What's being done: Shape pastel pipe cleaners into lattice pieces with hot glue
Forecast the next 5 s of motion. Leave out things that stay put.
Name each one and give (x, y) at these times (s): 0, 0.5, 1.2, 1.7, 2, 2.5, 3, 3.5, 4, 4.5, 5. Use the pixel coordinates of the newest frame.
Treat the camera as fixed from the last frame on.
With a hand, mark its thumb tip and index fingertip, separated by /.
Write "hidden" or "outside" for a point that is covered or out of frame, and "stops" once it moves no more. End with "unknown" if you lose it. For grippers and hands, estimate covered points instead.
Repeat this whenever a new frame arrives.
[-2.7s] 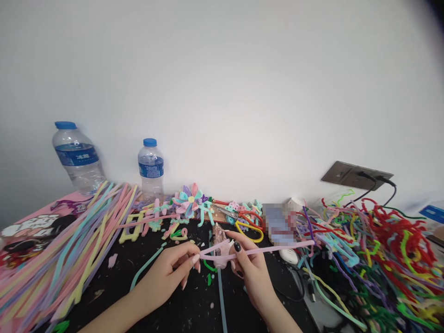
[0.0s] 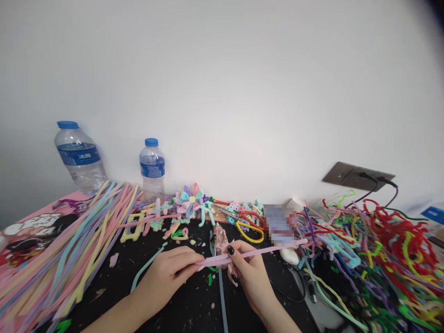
light pink pipe cleaner: (248, 253) (248, 254) (253, 261) (254, 262) (252, 261) (251, 260) (253, 262) (255, 264) (255, 265) (253, 261) (254, 261)
right hand: (230, 247)/(226, 255) (230, 248)/(227, 257) (220, 266)/(218, 260) (220, 264)/(218, 263) (220, 262)/(219, 262) (219, 263)/(218, 263) (220, 261)/(219, 263) (219, 262)/(219, 264) (220, 262)/(219, 264) (223, 258)/(220, 261) (223, 258)/(220, 261)

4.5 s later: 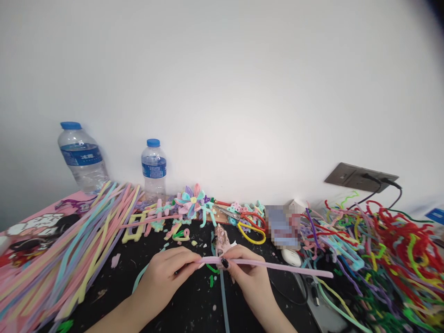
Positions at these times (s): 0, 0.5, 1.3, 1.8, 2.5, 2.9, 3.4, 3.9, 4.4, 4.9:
light pink pipe cleaner: (255, 263) (256, 263) (257, 264) (253, 265) (254, 276) (255, 283) (255, 296) (257, 272) (256, 269) (255, 263)
left hand: (198, 261)/(201, 263) (197, 260)/(200, 262) (199, 264)/(202, 260) (201, 267)/(205, 271) (202, 270)/(210, 272) (202, 271)/(210, 271) (203, 275)/(212, 280) (201, 265)/(206, 264) (199, 263)/(202, 269) (198, 261)/(200, 265)
right hand: (224, 260)/(222, 262) (225, 260)/(222, 262) (225, 260)/(224, 264) (221, 264)/(221, 268) (215, 271)/(215, 275) (214, 274)/(213, 278) (210, 280)/(210, 284) (221, 264)/(222, 272) (221, 263)/(221, 272) (223, 260)/(225, 267)

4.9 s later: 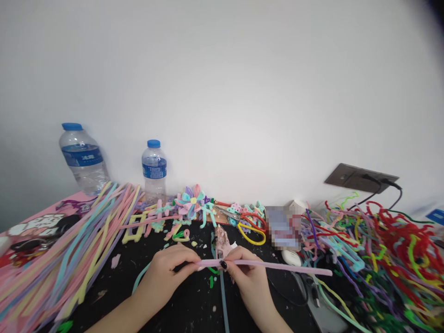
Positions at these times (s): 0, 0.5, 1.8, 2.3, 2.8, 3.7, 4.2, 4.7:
light pink pipe cleaner: (255, 264) (255, 263) (259, 275) (259, 274) (256, 269) (248, 262) (239, 266) (244, 266)
left hand: (198, 261)/(200, 266) (198, 262)/(198, 271) (204, 276)/(210, 285) (205, 278)/(212, 287) (203, 270)/(210, 278) (208, 271)/(213, 268) (211, 272)/(210, 298) (209, 264)/(205, 290)
right hand: (224, 261)/(225, 268) (224, 260)/(226, 267) (211, 282)/(208, 277) (211, 279)/(212, 278) (219, 270)/(218, 272) (223, 258)/(220, 266) (218, 268)/(215, 268) (220, 264)/(217, 275)

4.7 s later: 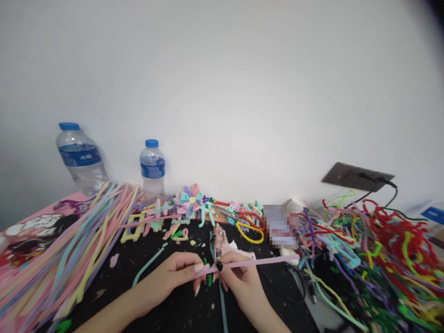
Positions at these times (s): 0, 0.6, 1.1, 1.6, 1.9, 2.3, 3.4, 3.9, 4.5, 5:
light pink pipe cleaner: (241, 264) (215, 235) (193, 232) (201, 232) (203, 232) (203, 231) (202, 232) (201, 232) (202, 231) (195, 231)
pink hot glue gun: (223, 247) (223, 251) (225, 248) (234, 250) (237, 248) (234, 248) (234, 246) (235, 246) (234, 249) (222, 247)
left hand: (206, 263)/(203, 288) (200, 249)/(205, 258) (192, 237)/(197, 239) (195, 240)/(198, 240) (195, 242)/(198, 241) (196, 240)/(198, 241) (195, 239)/(197, 238) (195, 239)/(198, 238) (196, 239)/(198, 238) (192, 237)/(192, 233)
right hand: (217, 262)/(215, 273) (233, 263)/(226, 237) (234, 259)/(228, 241) (226, 262)/(223, 253) (225, 259)/(225, 244) (224, 258)/(219, 248) (225, 256)/(219, 250) (225, 256)/(220, 246) (226, 258)/(223, 260) (232, 260)/(227, 236)

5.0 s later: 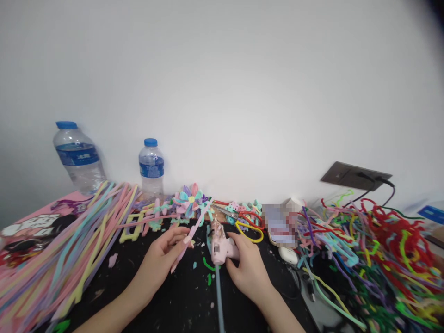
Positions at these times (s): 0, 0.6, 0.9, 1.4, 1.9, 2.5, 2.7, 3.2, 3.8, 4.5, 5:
light pink pipe cleaner: (194, 230) (239, 256) (238, 260) (238, 258) (236, 260) stops
left hand: (192, 237)/(192, 232) (198, 262)/(206, 258) (202, 265)/(206, 266) (201, 263)/(205, 264) (200, 261)/(203, 266) (199, 261)/(203, 266) (200, 260)/(202, 266) (199, 260)/(201, 265) (200, 259)/(202, 266) (200, 258)/(201, 266) (199, 258)/(201, 262)
right hand: (231, 259)/(227, 235) (224, 253)/(225, 260) (220, 260)/(221, 266) (222, 257)/(220, 261) (221, 257)/(218, 265) (219, 259)/(218, 268) (220, 259)/(217, 268) (218, 260)/(216, 268) (218, 260)/(216, 269) (217, 262)/(214, 271) (221, 257)/(217, 266)

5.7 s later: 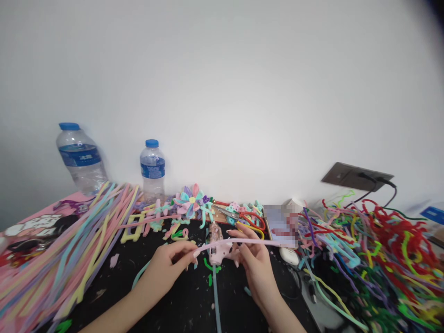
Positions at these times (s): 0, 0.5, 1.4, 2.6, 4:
light pink pipe cleaner: (232, 240) (216, 228) (201, 206) (220, 213) (194, 233)
scissors with yellow and red handles: (244, 221) (245, 222) (250, 219) (223, 255) (231, 253)
left hand: (196, 251)/(200, 255) (194, 242)/(197, 249) (181, 228)/(181, 232) (186, 231)/(188, 232) (187, 232)/(189, 230)
right hand: (240, 240)/(238, 225) (258, 236)/(251, 221) (254, 232)/(256, 233) (226, 267)/(232, 262) (229, 260)/(238, 266)

